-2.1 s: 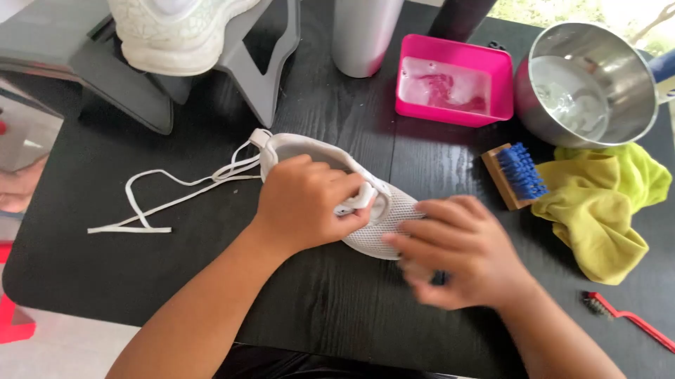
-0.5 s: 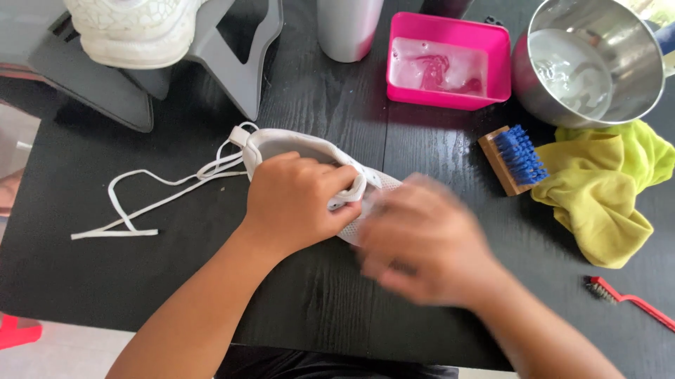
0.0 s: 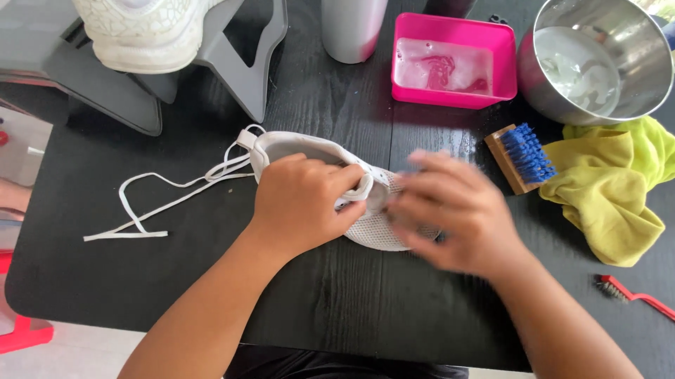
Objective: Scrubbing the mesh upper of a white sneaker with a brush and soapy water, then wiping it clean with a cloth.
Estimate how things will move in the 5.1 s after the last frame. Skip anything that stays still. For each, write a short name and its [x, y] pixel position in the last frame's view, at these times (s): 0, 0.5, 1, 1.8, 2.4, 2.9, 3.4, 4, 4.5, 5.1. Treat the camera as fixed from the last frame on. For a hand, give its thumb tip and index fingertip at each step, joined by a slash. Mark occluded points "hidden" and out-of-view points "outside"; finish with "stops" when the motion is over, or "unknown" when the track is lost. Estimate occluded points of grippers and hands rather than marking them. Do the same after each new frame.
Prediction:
wooden brush with dark bristles: [427, 219] [415, 249] [436, 236] [449, 204] [459, 211] [468, 218] [409, 248] [409, 251] [419, 220] [391, 258]
left hand: [355, 192]/[345, 191] [354, 195]/[344, 191] [356, 195]/[344, 191] [359, 195]/[348, 192] [358, 196]/[345, 191] [359, 193]/[348, 190] [359, 194]/[347, 191] [350, 193]/[347, 191] [352, 192]/[349, 186] [350, 190]/[351, 179]
right hand: [391, 225]/[393, 206] [375, 251]/[373, 237] [403, 238]/[400, 226] [425, 212]/[422, 198] [406, 295]/[386, 279] [444, 223]/[435, 210] [383, 296]/[362, 280] [368, 250]/[370, 246] [383, 220]/[382, 203] [360, 262]/[357, 248]

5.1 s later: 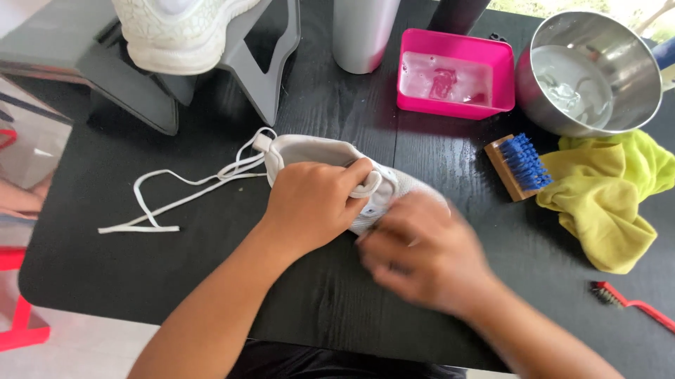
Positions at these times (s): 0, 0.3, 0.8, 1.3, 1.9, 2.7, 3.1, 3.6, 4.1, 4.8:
wooden brush with dark bristles: [397, 255] [395, 251] [473, 188] [422, 239] [428, 232] [424, 239] [453, 213] [418, 273] [442, 215] [441, 221]
right hand: [367, 259]/[364, 245] [371, 264]/[364, 252] [442, 196]/[448, 184] [406, 268]/[392, 258] [418, 269]/[402, 243] [395, 257]/[388, 242] [415, 218]/[416, 193] [382, 296]/[370, 270] [409, 225]/[400, 206] [408, 232]/[405, 216]

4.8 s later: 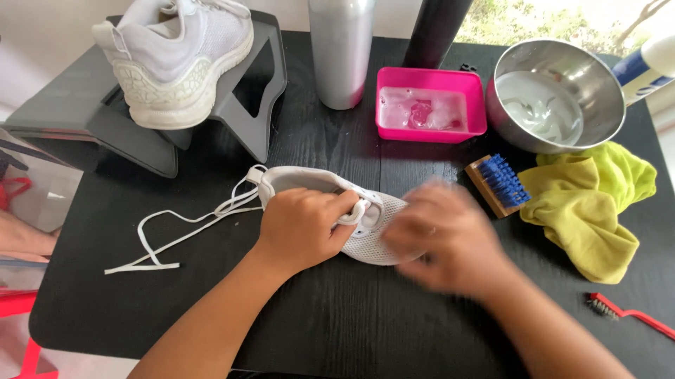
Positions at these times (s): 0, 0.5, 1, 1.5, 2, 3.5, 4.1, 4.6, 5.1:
wooden brush with dark bristles: [422, 244] [450, 226] [401, 290] [431, 255] [461, 228] [417, 276] [438, 237] [430, 265] [458, 207]
left hand: [348, 216]/[344, 209] [348, 218]/[344, 212] [349, 220]/[342, 214] [351, 217]/[352, 212] [352, 218]/[350, 211] [366, 214]/[347, 209] [359, 209]/[346, 203] [359, 210]/[346, 201] [376, 262]/[342, 209]
right hand: [393, 256]/[388, 241] [418, 219]/[418, 213] [375, 307]/[363, 290] [400, 264]/[400, 250] [432, 244]/[434, 224] [391, 299]/[389, 264] [394, 244]/[403, 220] [414, 292]/[405, 257] [429, 225]/[440, 193]

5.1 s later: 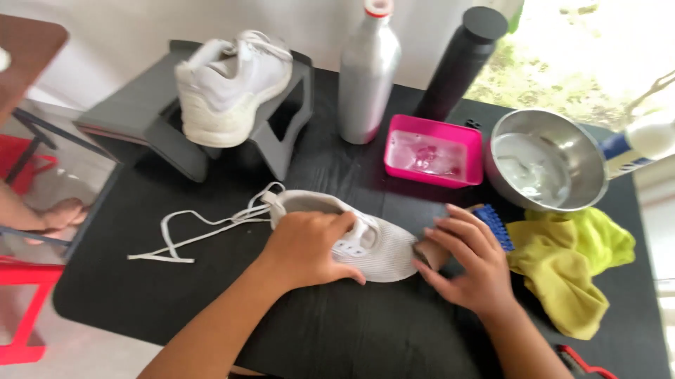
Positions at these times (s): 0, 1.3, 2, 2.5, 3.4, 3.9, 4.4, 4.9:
wooden brush with dark bristles: [441, 246] [453, 242] [436, 247] [400, 264] [387, 273] [442, 242] [406, 285] [446, 246]
left hand: [365, 285]/[342, 233] [346, 270]/[345, 232] [351, 270]/[347, 234] [350, 270]/[349, 234] [352, 268]/[346, 230] [353, 274]/[344, 234] [351, 273]/[342, 235] [347, 266]/[347, 234]
right hand: [415, 259]/[427, 232] [423, 260]/[432, 237] [414, 262]/[418, 234] [371, 281]/[375, 254] [361, 292]/[364, 261] [420, 250]/[427, 235] [384, 316]/[386, 286] [422, 259]/[429, 239]

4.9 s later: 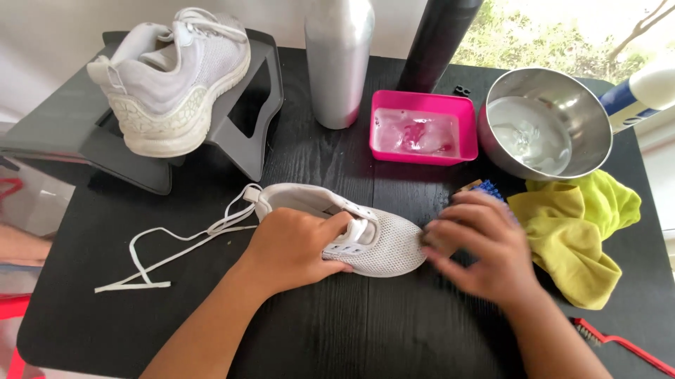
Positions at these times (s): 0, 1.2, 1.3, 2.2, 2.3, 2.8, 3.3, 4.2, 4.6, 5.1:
wooden brush with dark bristles: [448, 237] [438, 270] [447, 235] [445, 257] [454, 243] [406, 294] [430, 232] [407, 285] [430, 277] [461, 264]
left hand: [342, 268]/[338, 233] [348, 272]/[334, 233] [342, 271]/[334, 238] [348, 276]/[331, 237] [345, 276]/[334, 235] [347, 272]/[335, 234] [355, 277]/[341, 242] [361, 266]/[342, 239] stops
right hand: [423, 254]/[430, 230] [415, 292]/[413, 269] [430, 249]/[429, 230] [425, 272]/[419, 262] [431, 251]/[431, 241] [385, 308]/[383, 290] [404, 235]/[411, 223] [389, 298]/[384, 285] [408, 280]/[405, 274] [435, 265]/[432, 257]

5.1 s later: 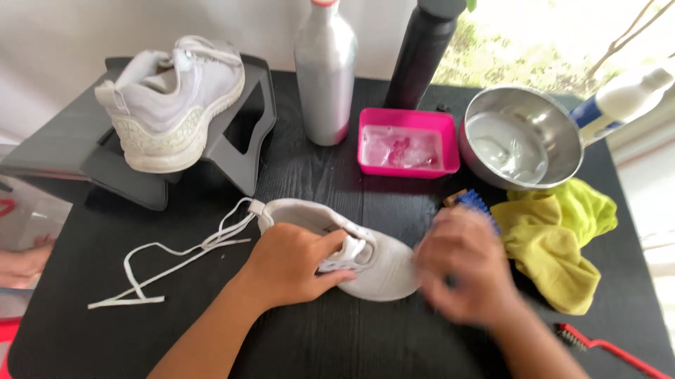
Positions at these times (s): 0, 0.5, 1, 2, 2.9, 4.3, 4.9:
white mesh sneaker without laces: [341, 248] [341, 248] [342, 248] [342, 247] [341, 247] [319, 200] [390, 249]
wooden brush with dark bristles: [443, 270] [426, 295] [441, 258] [442, 256] [406, 307] [493, 219] [435, 288]
left hand: [352, 278]/[328, 256] [350, 277]/[328, 255] [352, 275]/[331, 253] [350, 272]/[334, 253] [352, 274]/[333, 251] [304, 213]/[304, 200] [392, 265]/[384, 250]
right hand: [419, 271]/[417, 264] [407, 315]/[402, 282] [419, 264]/[421, 248] [420, 266]/[423, 244] [381, 323]/[383, 303] [531, 214]/[504, 206] [394, 296]/[407, 291]

